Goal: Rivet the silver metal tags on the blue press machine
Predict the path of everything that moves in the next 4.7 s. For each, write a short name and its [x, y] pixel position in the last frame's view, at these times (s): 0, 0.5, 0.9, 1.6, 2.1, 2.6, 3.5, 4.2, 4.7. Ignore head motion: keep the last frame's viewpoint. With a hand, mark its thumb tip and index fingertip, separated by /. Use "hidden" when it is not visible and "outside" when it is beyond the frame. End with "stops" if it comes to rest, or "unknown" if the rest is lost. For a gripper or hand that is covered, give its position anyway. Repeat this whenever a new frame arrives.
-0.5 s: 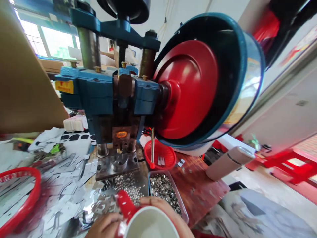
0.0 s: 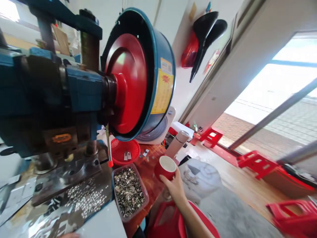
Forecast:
red mug with white inside: [166, 169] [160, 156] stops
silver metal tag: hidden hidden hidden hidden hidden hidden [31, 197] [56, 211] [55, 212]
right hand: [161, 174]/[171, 162] [155, 158]/[164, 153] [155, 166]/[163, 157] [108, 184]/[105, 188] [74, 162]/[71, 165] [77, 172]/[71, 164] [48, 204]/[25, 198] [66, 208]/[62, 207] [64, 209]/[55, 209]

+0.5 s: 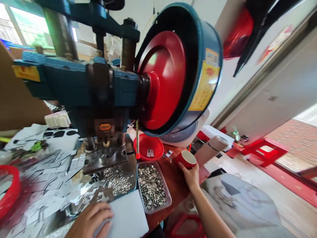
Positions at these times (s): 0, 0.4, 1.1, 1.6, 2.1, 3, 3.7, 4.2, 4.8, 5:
silver metal tag: hidden hidden hidden hidden hidden [85, 167] [98, 183] [97, 183] [102, 166] [106, 151]
left hand: [111, 223]/[112, 213] [111, 221]/[113, 216] [97, 200]/[102, 196] [102, 193]/[100, 191] [75, 170]/[86, 154] [88, 170]/[93, 174] [92, 189]/[95, 183] [92, 187]/[95, 181] [98, 168]/[101, 166] [103, 150]/[105, 150]
right hand: [180, 161]/[191, 158] [180, 169]/[190, 162] [134, 174]/[131, 177] [109, 149]/[107, 151] [111, 157]/[108, 150] [94, 176]/[82, 166] [104, 183]/[101, 182] [102, 183]/[97, 181] [108, 166]/[104, 165] [112, 150]/[110, 149]

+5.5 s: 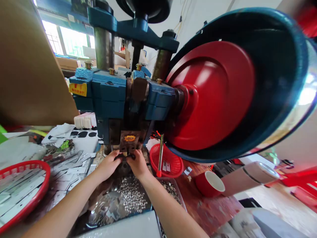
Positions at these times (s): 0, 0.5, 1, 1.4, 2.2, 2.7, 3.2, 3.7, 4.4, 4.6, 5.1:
silver metal tag: [124, 156] [123, 160] [123, 160] [123, 160] [123, 160] [123, 160] [124, 158] [155, 166] [148, 150] hidden hidden
silver metal tag: hidden hidden [107, 203] [109, 194] [116, 161] [121, 157] [122, 157] [155, 165] [148, 150] hidden hidden
left hand: [122, 157]/[126, 153] [109, 195]/[112, 193] [110, 207]/[112, 203] [106, 202]/[108, 195] [112, 162]/[113, 159] [120, 156]/[121, 156] [119, 157]/[121, 155] [102, 168]/[103, 165] [100, 189]/[101, 184] [94, 179]/[94, 176] [89, 177]/[88, 175]
right hand: [129, 158]/[126, 154] [139, 174]/[136, 174] [142, 170]/[138, 165] [142, 172]/[138, 168] [123, 164]/[122, 160] [129, 164]/[125, 160] [125, 165]/[123, 159] [159, 171]/[152, 165] [151, 154]/[151, 156] [162, 160]/[162, 157] [141, 173]/[136, 174]

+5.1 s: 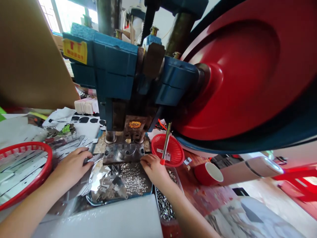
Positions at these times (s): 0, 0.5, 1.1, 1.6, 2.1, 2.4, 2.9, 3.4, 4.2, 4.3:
silver metal tag: [95, 158] [103, 160] [124, 153] [128, 144] [127, 146] stops
silver metal tag: hidden hidden hidden hidden hidden hidden [117, 181] [116, 172] [125, 144] [126, 144]
left hand: [92, 161]/[91, 159] [98, 158]/[98, 160] [120, 151]/[121, 150] [125, 144]/[129, 142] [116, 146]/[117, 141] [102, 166]/[103, 165] [118, 181]/[117, 175] [114, 171]/[116, 173] [123, 143]/[123, 143] [124, 143]/[124, 143]
right hand: [143, 160]/[138, 162] [135, 162]/[133, 166] [132, 142]/[129, 144] [132, 146]/[130, 142] [146, 151]/[142, 149] [142, 159]/[138, 156] [143, 152]/[139, 154] [127, 148]/[124, 147] [133, 147]/[128, 143] [132, 149]/[128, 145]

